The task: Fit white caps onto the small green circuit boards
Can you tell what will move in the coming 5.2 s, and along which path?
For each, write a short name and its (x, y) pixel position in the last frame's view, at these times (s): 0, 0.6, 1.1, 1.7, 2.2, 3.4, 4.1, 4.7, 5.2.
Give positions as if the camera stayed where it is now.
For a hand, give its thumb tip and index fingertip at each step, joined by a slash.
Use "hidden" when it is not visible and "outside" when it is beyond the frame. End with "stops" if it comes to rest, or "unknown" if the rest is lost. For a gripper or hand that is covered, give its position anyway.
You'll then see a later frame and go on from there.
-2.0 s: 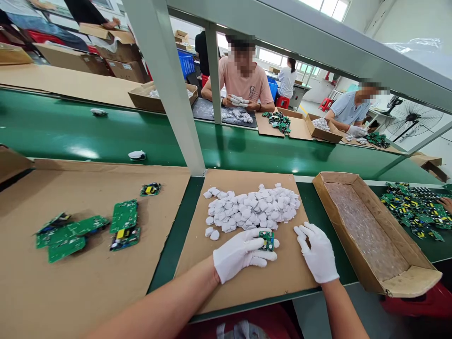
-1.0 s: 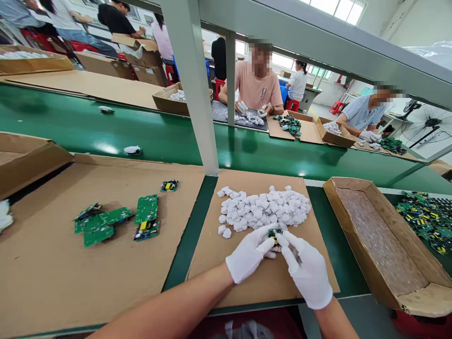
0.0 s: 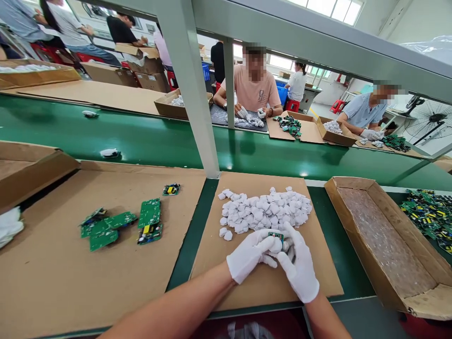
small green circuit board: (275, 239) (284, 241) (283, 238) (281, 236) (278, 236) (279, 238) (284, 238) (281, 235) (246, 158)
white cap: (276, 246) (280, 246) (282, 244) (283, 243) (280, 245) (279, 244) (286, 245) (283, 244) (249, 161)
left hand: (280, 238)/(287, 241) (279, 238)/(286, 242) (284, 244)/(287, 242) (285, 244)/(288, 244) (281, 241)/(285, 241) (284, 244)/(282, 248) (285, 244)/(290, 243) (282, 240)/(283, 247) (253, 165)/(251, 163)
right hand: (278, 247)/(283, 224) (275, 246)/(275, 228) (277, 245)/(278, 224) (283, 237)/(275, 226) (281, 238)/(273, 228) (280, 239)/(273, 228) (282, 238)/(274, 229) (289, 240)/(281, 224) (270, 253)/(267, 232)

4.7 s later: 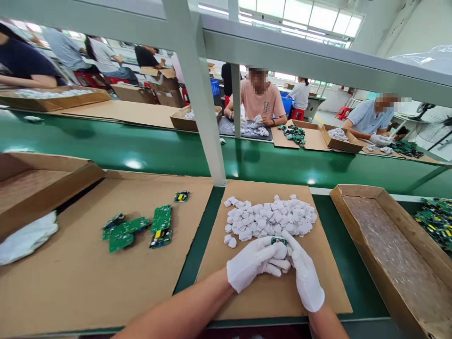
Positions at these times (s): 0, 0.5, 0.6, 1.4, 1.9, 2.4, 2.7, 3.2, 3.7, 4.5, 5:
small green circuit board: (278, 242) (249, 168) (245, 164) (202, 174) stops
small green circuit board: (182, 197) (182, 197) (182, 197) (179, 197) (205, 198) (274, 242) (268, 246) (265, 249) (272, 263) (275, 261) (274, 254)
white cap: (280, 250) (252, 170) (247, 167) (202, 171) stops
white cap: hidden hidden hidden hidden hidden hidden hidden (287, 244) (311, 255) stops
left hand: (284, 249)/(286, 257) (257, 173)/(256, 171) (254, 168)/(252, 166) (178, 199)/(180, 189) (212, 206)/(209, 199) (269, 240)/(272, 233) (264, 248)/(271, 235) (259, 238)/(272, 239) (279, 268)/(286, 254) (278, 269)/(285, 245) (280, 268)/(285, 247)
right hand: (292, 249)/(284, 233) (273, 262)/(271, 240) unknown

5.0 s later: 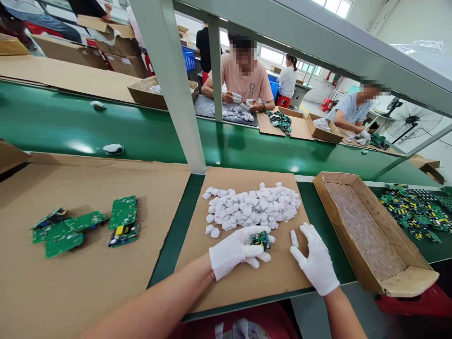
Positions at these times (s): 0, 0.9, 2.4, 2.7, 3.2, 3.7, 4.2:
white cap: (294, 238) (269, 240) (263, 243) (262, 243) (259, 244) hidden hidden
left hand: (266, 254)/(271, 233) (270, 254)/(275, 236) (266, 235)/(269, 245) (265, 237)/(268, 242) (270, 242)/(270, 243) (264, 239)/(272, 230) (260, 239)/(267, 237)
right hand: (295, 243)/(299, 226) (274, 245)/(273, 240) (263, 248)/(272, 220) (259, 246)/(254, 238) (261, 244)/(268, 219) (271, 234)/(267, 217) (265, 238)/(261, 218)

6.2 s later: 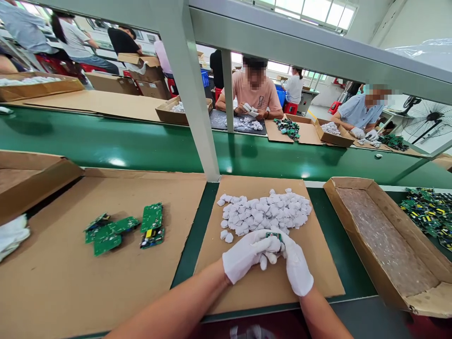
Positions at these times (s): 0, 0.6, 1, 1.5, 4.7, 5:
small green circuit board: (98, 223) (98, 223) (98, 223) (98, 223) (119, 209) (127, 203)
left hand: (279, 241)/(283, 247) (279, 241)/(284, 247) (279, 242)/(280, 249) (281, 259)/(286, 247) (143, 211)/(146, 199) (132, 190)/(159, 188)

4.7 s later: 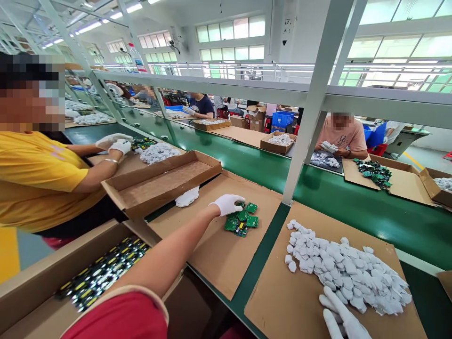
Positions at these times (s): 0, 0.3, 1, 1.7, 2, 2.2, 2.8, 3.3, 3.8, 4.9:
small green circuit board: (240, 203) (258, 205) (381, 324) (362, 326) (363, 322) (367, 322) (372, 321) (368, 318) (365, 315) (352, 301)
white cap: hidden hidden hidden (392, 299) (411, 336) outside outside outside (374, 329) (354, 311)
left hand: (243, 209)/(245, 200) (251, 194)/(258, 197) (356, 309)/(359, 314) (349, 316)/(361, 316) (349, 312)/(357, 315) (351, 312)/(353, 312) (351, 314)/(359, 310) (353, 309)/(362, 306) (357, 312)/(363, 305) (362, 319)/(363, 310)

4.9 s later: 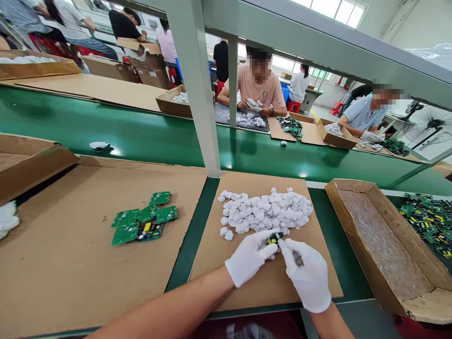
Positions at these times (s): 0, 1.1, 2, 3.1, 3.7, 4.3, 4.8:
small green circuit board: (274, 240) (271, 238) (281, 242) (274, 250) (279, 237) stops
white cap: (280, 241) (273, 250) (276, 248) hidden (276, 242) (276, 245) (275, 247)
left hand: (283, 246)/(285, 238) (279, 239)/(281, 240) (279, 238)/(288, 240) (274, 242)/(277, 241) (278, 239)/(282, 240) stops
right hand: (285, 247)/(285, 243) (276, 253)/(284, 227) (278, 241)/(273, 226) (277, 242)/(271, 226) (275, 245)/(280, 226) (273, 247)/(269, 236) (278, 243)/(282, 224)

